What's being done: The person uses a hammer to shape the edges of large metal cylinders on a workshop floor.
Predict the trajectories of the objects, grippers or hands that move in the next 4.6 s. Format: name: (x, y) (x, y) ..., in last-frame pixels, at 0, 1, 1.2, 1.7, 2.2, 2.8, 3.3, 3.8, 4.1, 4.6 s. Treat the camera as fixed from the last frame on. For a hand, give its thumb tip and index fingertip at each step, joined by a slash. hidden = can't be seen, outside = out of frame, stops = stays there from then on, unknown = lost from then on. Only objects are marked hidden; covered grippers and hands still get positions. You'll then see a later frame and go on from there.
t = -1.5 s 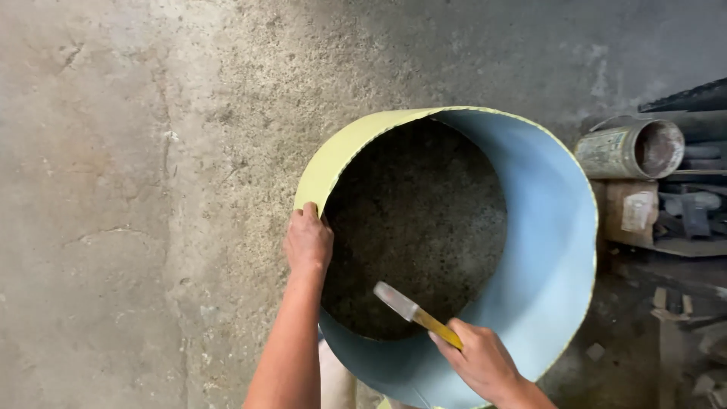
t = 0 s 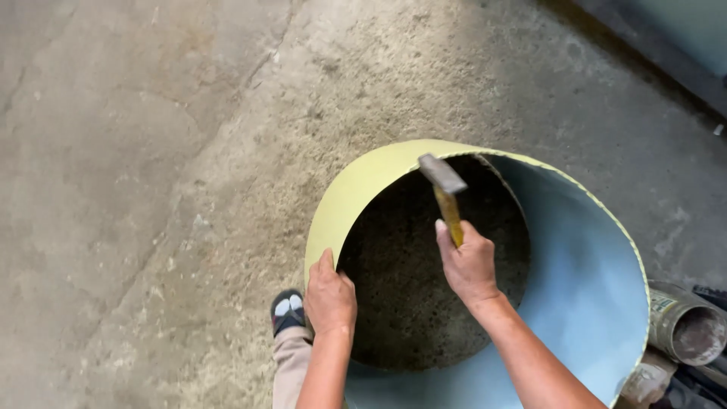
hammer with yellow handle: (446, 199) (433, 209) (438, 208) (422, 215) (426, 227) (413, 229) (392, 243) (415, 240) (403, 249) (382, 258)
yellow sheet metal cylinder with blue interior: (475, 284) (475, 282) (472, 278) (471, 275) (472, 280) (467, 276) (470, 273) (467, 274) (466, 272) (468, 268)
right hand: (438, 222)/(448, 236) (429, 233)/(442, 244) (425, 233)/(435, 244) (421, 240)/(432, 247) (415, 245)/(430, 257) (408, 254)/(422, 265) (401, 265)/(414, 272) (405, 264)/(417, 275) (397, 270)/(408, 276) (390, 277)/(402, 283)

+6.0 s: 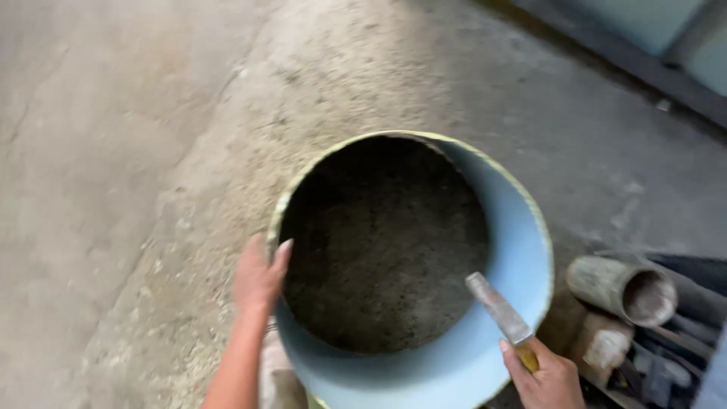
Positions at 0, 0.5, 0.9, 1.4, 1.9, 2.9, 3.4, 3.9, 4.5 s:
hammer with yellow handle: (510, 325) (711, 345) (608, 345) (484, 344) (393, 242) (306, 228) (308, 227) (298, 243) (293, 249)
yellow sheet metal cylinder with blue interior: (409, 270) (409, 270) (409, 270) (415, 280) (402, 259) (387, 249) stops
right hand: (503, 343)/(511, 336) (669, 382)/(672, 396) unknown

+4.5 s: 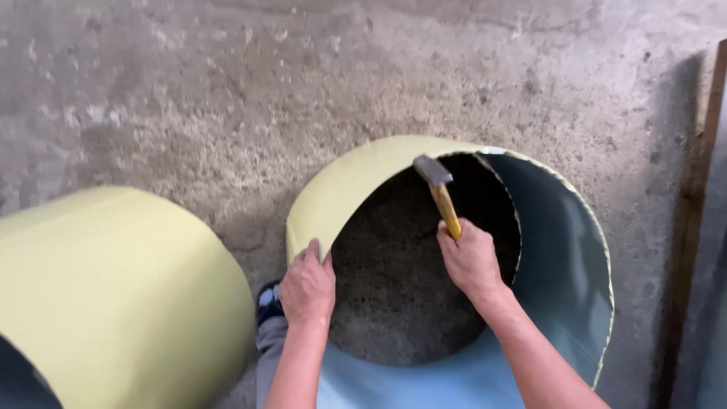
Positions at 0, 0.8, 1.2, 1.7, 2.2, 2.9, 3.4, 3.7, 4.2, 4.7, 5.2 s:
hammer with yellow handle: (441, 195) (439, 204) (441, 207) (412, 209) (433, 219) (431, 229) (397, 229) (393, 235) (408, 247) (381, 253) (392, 269)
left hand: (328, 257)/(313, 245) (328, 257)/(312, 246) (330, 259)/(317, 250) (328, 257)/(312, 245) (333, 258)/(318, 246) (331, 255)/(316, 248) (331, 251)/(316, 244) (332, 255)/(317, 249) (330, 252)/(316, 248) (332, 252)/(316, 245) (328, 264)/(300, 253)
right hand: (444, 226)/(454, 238) (436, 230)/(446, 244) (432, 233)/(442, 246) (419, 237)/(429, 246) (421, 241)/(430, 250) (414, 244)/(422, 257) (404, 254)/(414, 262) (397, 257)/(406, 264) (392, 260)/(397, 265) (389, 273)/(398, 279) (391, 287)/(401, 292)

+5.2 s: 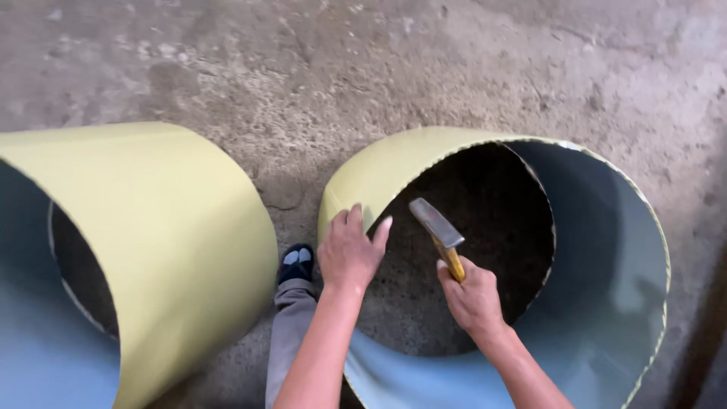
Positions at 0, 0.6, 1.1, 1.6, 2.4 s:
hammer with yellow handle: (443, 240) (431, 227) (409, 236) (408, 238) (412, 261)
left hand: (382, 220)/(356, 205) (350, 248)/(333, 239) (352, 247)/(334, 237) stops
right hand: (440, 256)/(446, 264) (415, 244)/(422, 251) (404, 253)/(411, 259) (400, 256)/(404, 257) (388, 264)/(392, 256)

